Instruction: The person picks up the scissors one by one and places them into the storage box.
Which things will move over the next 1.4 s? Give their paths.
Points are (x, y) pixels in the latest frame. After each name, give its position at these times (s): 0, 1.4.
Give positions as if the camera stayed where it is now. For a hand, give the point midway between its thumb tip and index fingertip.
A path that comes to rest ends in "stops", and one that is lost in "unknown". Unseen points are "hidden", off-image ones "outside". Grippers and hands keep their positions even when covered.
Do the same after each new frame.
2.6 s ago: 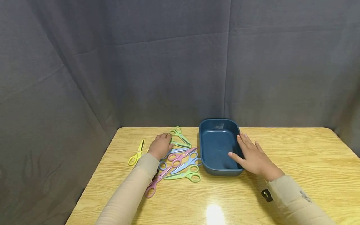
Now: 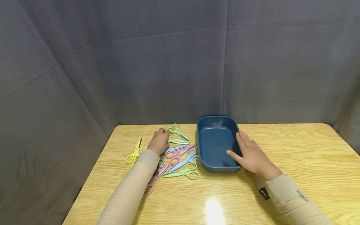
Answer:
green scissors: (175, 141) (181, 131)
left hand: (171, 136) (175, 129)

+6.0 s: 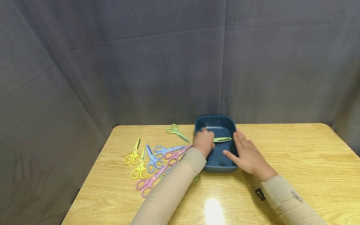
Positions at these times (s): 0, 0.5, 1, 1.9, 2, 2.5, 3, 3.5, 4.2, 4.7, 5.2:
left hand: (211, 139) (211, 140) (211, 140) (212, 141) (212, 141) (214, 143) (210, 140) (199, 140) (181, 148) (178, 154) (176, 155)

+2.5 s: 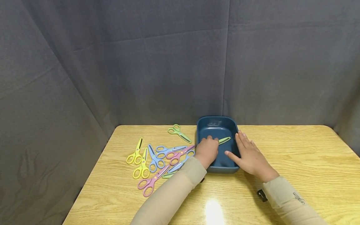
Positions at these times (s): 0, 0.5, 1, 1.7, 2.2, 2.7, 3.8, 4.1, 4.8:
left hand: (215, 144) (212, 141) (200, 140) (183, 148) (179, 154) (178, 155) (178, 156) (178, 157) (177, 158)

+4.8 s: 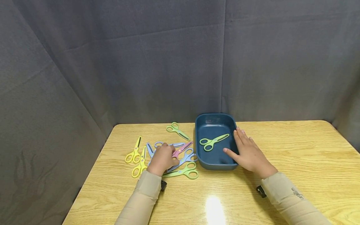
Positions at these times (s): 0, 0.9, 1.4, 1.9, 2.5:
pink scissors: (179, 151) (179, 149) (179, 144) (183, 138) hidden
left hand: (176, 157) (177, 153) (178, 147) (183, 142) unknown

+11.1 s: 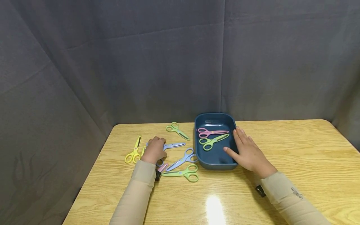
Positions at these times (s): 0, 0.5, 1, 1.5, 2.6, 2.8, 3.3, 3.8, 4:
light blue scissors: (169, 146) (169, 146) (169, 146) (168, 146) (170, 145) (171, 143) (176, 138) (184, 136) (190, 136)
left hand: (167, 146) (167, 146) (167, 147) (167, 147) (168, 145) (170, 144) (173, 139) (180, 139) (184, 139)

